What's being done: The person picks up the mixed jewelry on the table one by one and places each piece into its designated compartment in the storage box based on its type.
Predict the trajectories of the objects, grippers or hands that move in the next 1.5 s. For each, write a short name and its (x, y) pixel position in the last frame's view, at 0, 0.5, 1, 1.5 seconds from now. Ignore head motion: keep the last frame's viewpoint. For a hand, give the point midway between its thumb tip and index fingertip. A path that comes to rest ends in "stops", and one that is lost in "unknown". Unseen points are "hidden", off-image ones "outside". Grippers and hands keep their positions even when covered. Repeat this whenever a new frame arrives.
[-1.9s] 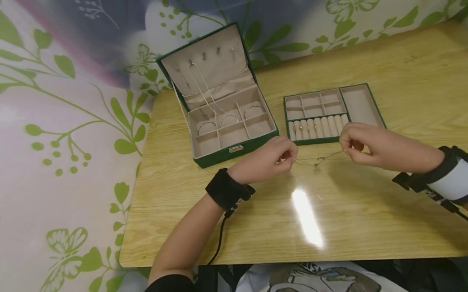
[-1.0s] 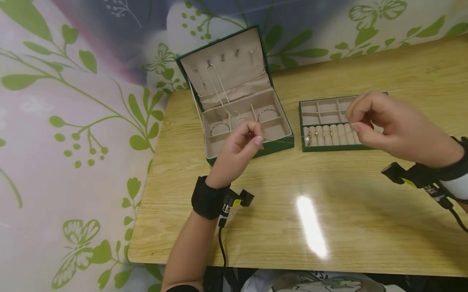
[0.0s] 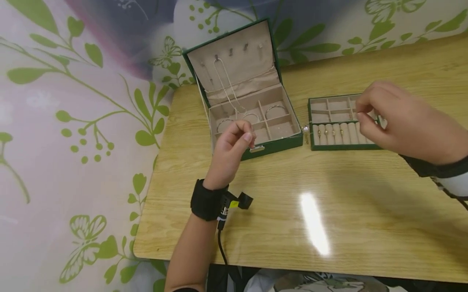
gold pendant necklace: (306, 131) (304, 130) (286, 114) (260, 76)
left hand: (251, 136) (258, 145) (256, 136) (217, 130)
right hand: (354, 115) (341, 99) (291, 81) (258, 61)

